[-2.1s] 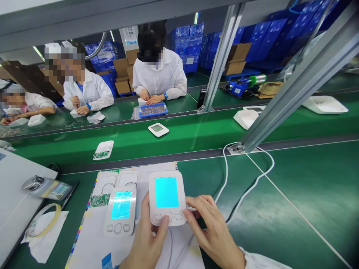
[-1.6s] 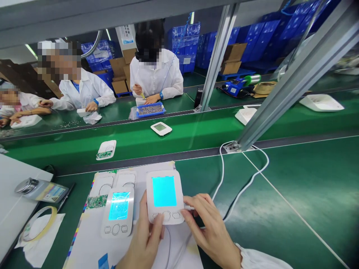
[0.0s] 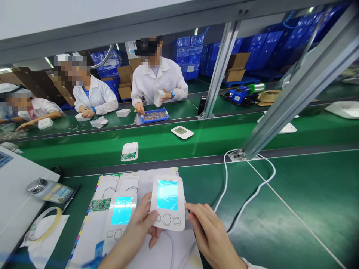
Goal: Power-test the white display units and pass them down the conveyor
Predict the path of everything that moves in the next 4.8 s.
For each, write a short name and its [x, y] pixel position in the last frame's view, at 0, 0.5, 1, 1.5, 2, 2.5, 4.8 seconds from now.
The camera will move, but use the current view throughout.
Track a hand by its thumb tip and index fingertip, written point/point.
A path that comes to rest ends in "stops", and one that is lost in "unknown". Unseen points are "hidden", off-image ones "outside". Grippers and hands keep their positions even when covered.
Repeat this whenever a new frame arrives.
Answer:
white display unit: [168, 202] [213, 147] stops
white display unit: [121, 215] [121, 215] [121, 215] [121, 215] [121, 215] [120, 220] [114, 228]
white display unit: [130, 152] [136, 151] [155, 178] [164, 198] [166, 199] [169, 198] [169, 198]
white power cable: [226, 184] [227, 182] [228, 183] [228, 181] [231, 186] [226, 198] [226, 198]
white power cable: [233, 223] [233, 223] [233, 223] [233, 223] [233, 223] [233, 223] [234, 234]
left hand: [162, 207]/[163, 193] [144, 139]/[143, 136] [153, 175]/[150, 168] [163, 198]/[159, 181] [167, 210]/[159, 186] [108, 229]/[114, 220] [125, 238]/[118, 213]
right hand: [192, 213]/[181, 211] [188, 215]/[180, 213] [190, 212]/[188, 219] [190, 210]/[186, 216] [186, 207]/[185, 213] [137, 243]/[136, 224] [147, 237]/[145, 231]

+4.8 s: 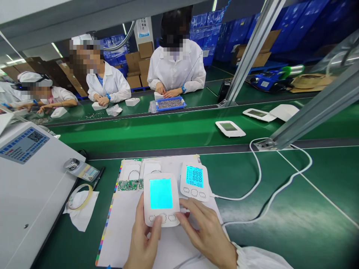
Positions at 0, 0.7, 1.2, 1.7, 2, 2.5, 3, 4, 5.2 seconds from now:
white display unit: [162, 199] [162, 200] [155, 206] [199, 140] [217, 113] stops
white display unit: [195, 181] [195, 181] [195, 181] [195, 181] [195, 181] [195, 181] [195, 181] [197, 179] [202, 178]
white display unit: [151, 170] [151, 170] [151, 170] [151, 170] [152, 176] [159, 190] [158, 191] [149, 190] [147, 191]
white power cable: [257, 184] [257, 184] [257, 184] [257, 184] [257, 184] [257, 184] [257, 184] [257, 184] [264, 169]
white power cable: [258, 218] [258, 218] [261, 220] [262, 220] [263, 221] [261, 223] [262, 224] [266, 216] [266, 216]
left hand: [157, 212]/[144, 191] [153, 213]/[145, 193] [148, 199]/[151, 188] unknown
right hand: [180, 212]/[176, 207] [183, 210]/[177, 210] [176, 221]/[168, 224] [177, 212]/[171, 214] [177, 210]/[176, 219] [183, 205]/[184, 218] [183, 206]/[184, 217] [206, 189]/[203, 192] [215, 193]/[212, 189]

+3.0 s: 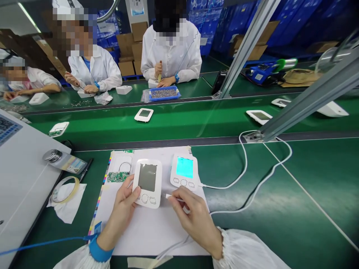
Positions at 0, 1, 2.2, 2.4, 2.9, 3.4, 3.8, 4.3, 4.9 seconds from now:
white display unit: [148, 182] [139, 182] stops
white power cable: [244, 171] [244, 171] [249, 160] [250, 161] [250, 159] [251, 160] [251, 159] [251, 161] [248, 164]
white power cable: [242, 209] [246, 202] stops
left hand: [145, 186]/[143, 173] [143, 184]/[143, 173] [183, 181]/[171, 163] [184, 181]/[171, 162] [184, 181]/[171, 163] [180, 179]/[169, 163] [178, 179]/[168, 163] [179, 178]/[170, 163] [179, 171]/[172, 160]
right hand: [171, 196]/[171, 207] [194, 180]/[191, 182] [202, 184]/[200, 180] [204, 182]/[201, 177] [205, 182]/[202, 178] [205, 182]/[202, 178] [208, 181]/[202, 178] [208, 181]/[201, 178] [205, 183]/[196, 183]

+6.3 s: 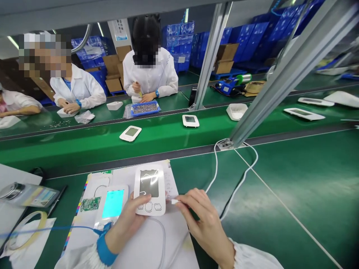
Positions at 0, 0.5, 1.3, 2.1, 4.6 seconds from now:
white display unit: [113, 207] [113, 207] [115, 210] [127, 214] [128, 214]
white display unit: [150, 189] [154, 189] [162, 193] stops
white power cable: [216, 171] [216, 174] [208, 190] stops
white power cable: [225, 211] [225, 211] [225, 211] [195, 233] [203, 229]
left hand: [155, 194]/[156, 191] [158, 192]/[154, 179] [101, 223]/[102, 218] [124, 240]/[115, 214] unknown
right hand: [178, 201]/[174, 203] [175, 199]/[172, 206] [126, 235]/[124, 216] [135, 228]/[134, 224] [141, 227]/[133, 231]

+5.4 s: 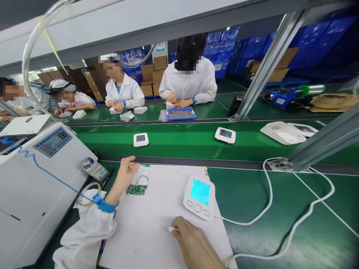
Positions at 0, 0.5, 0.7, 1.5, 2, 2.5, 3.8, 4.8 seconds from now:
white display unit: [199, 197] [199, 197] [199, 197] [199, 197] [199, 197] [201, 194] [203, 194] [211, 191]
white display unit: [139, 181] [157, 199] [159, 198] [157, 209] [153, 190] stops
white power cable: [269, 205] [269, 205] [269, 205] [269, 205] [269, 205] [281, 186] [277, 183] [279, 184]
white power cable: [279, 254] [278, 249] [278, 247] [274, 251] [281, 241] stops
left hand: [137, 158]/[138, 159] [155, 194]/[152, 188] [158, 196]/[155, 187] [150, 207]/[145, 193] [159, 193]/[160, 186] [202, 206]/[186, 182] [198, 204]/[185, 185] [194, 203]/[186, 184]
right hand: [180, 225]/[172, 234] [183, 217]/[180, 224] [182, 219]/[178, 226] [176, 227]/[174, 240] [218, 202]/[217, 209] [217, 207]/[216, 199] [222, 210]/[216, 203] [224, 209]/[218, 202]

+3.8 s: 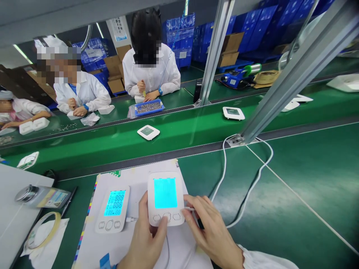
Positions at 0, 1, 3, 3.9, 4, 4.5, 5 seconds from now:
white display unit: [166, 198] [167, 198] [112, 145] stops
white display unit: [113, 209] [113, 209] [132, 217] stops
white power cable: [224, 170] [226, 171] [218, 188] stops
white power cable: [238, 218] [238, 218] [232, 229] stops
right hand: [186, 208]/[180, 203] [188, 207]/[182, 201] [147, 226]/[148, 226] [148, 229]/[146, 219] stops

